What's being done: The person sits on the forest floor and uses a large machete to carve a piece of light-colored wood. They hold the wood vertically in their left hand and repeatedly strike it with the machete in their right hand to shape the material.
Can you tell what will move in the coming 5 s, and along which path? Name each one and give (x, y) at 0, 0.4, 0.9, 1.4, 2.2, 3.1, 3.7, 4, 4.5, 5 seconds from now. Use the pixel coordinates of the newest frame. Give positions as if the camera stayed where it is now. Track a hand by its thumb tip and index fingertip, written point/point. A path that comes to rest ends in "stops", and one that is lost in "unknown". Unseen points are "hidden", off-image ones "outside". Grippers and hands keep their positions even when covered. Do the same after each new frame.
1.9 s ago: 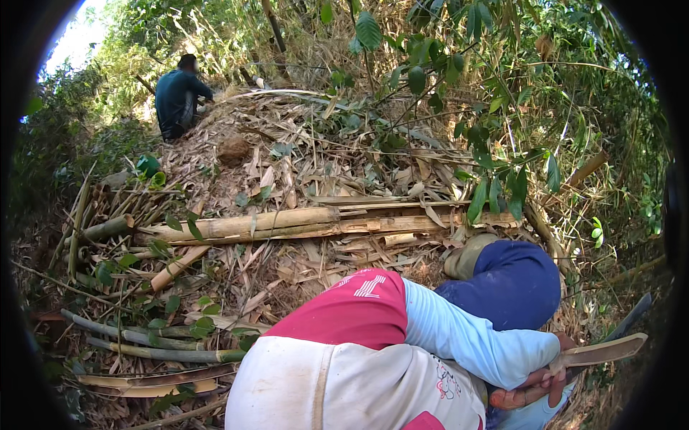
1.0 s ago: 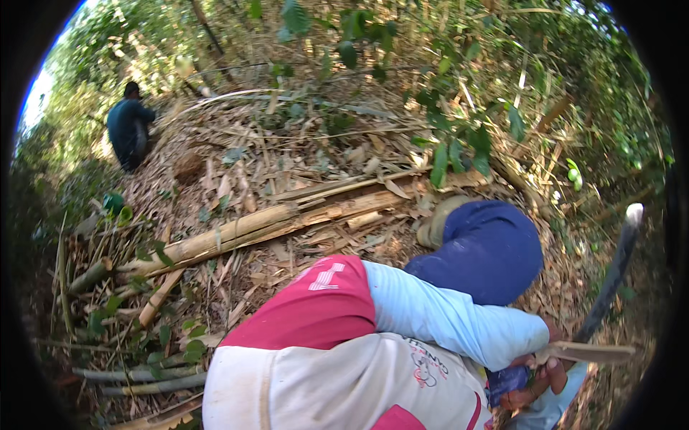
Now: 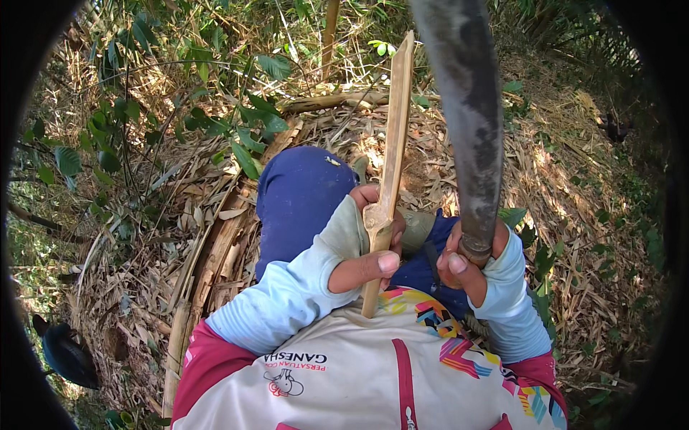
large steel machete with wooden handle: (477, 150) (351, 272) (339, 272) (343, 284) (345, 274) (497, 157) (499, 202) (496, 198) (504, 191) (462, 148)
carved light-colored bamboo piece: (388, 188) (388, 183) (396, 182) (421, 201) (425, 203) (402, 186) (380, 186) (377, 186) (384, 190) (390, 192)
left hand: (395, 256)/(391, 196) (371, 225)/(390, 201) (412, 316)/(396, 203) (408, 333)/(393, 209) (408, 333)/(400, 221) (405, 248)/(393, 204) (354, 214)/(395, 207) (354, 212)/(392, 207) (366, 217)/(394, 204) (398, 244)/(393, 183)
right hand: (452, 255)/(460, 204) (449, 273)/(437, 228) (442, 273)/(435, 241) (447, 271)/(439, 252) (447, 273)/(440, 252) (455, 253)/(467, 215) (471, 239)/(478, 218) (470, 241)/(476, 220) (464, 254)/(480, 220) (457, 254)/(471, 208)

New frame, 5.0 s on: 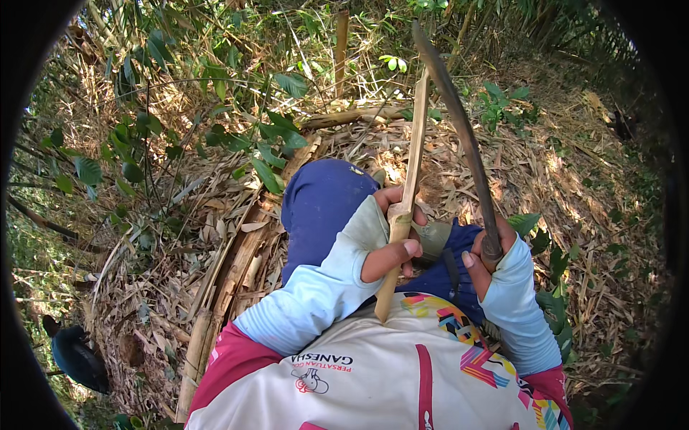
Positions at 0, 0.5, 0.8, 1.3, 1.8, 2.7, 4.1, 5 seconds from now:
large steel machete with wooden handle: (472, 156) (391, 219) (387, 222) (393, 217) (392, 209) (319, 245) (322, 233) (340, 118)
carved light-colored bamboo piece: (408, 199) (418, 184) (417, 185) (426, 185) (424, 182) (343, 221) (348, 209) (348, 230)
left hand: (416, 245)/(410, 191) (434, 267)/(411, 192) (439, 263)/(408, 174) (440, 242)/(415, 180) (432, 240)/(407, 189) (361, 300)/(351, 266) (355, 296)/(353, 277) (353, 297)/(353, 279)
right hand: (472, 256)/(483, 212) (484, 251)/(480, 220) (487, 228)/(481, 211) (491, 220)/(485, 203) (489, 218)/(483, 202) (414, 251)/(400, 226) (408, 222)/(402, 209) (420, 147)/(415, 130)

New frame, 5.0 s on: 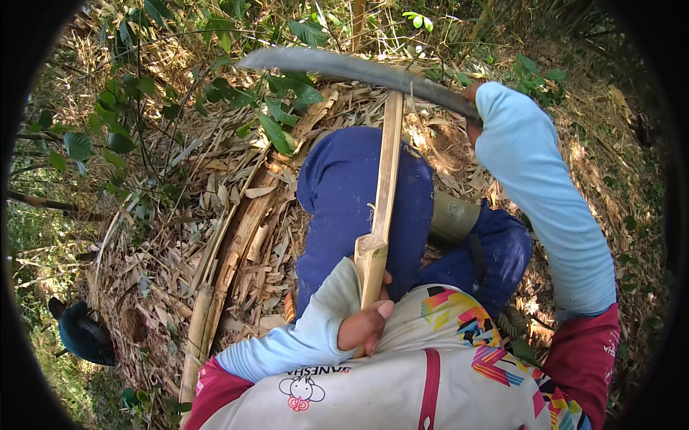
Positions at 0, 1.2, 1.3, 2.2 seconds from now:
large steel machete with wooden handle: (377, 74) (330, 251) (329, 247) (386, 49)
right hand: (476, 124)/(471, 103) (435, 237)/(433, 228) (436, 232)/(434, 225) (473, 119)/(470, 97)

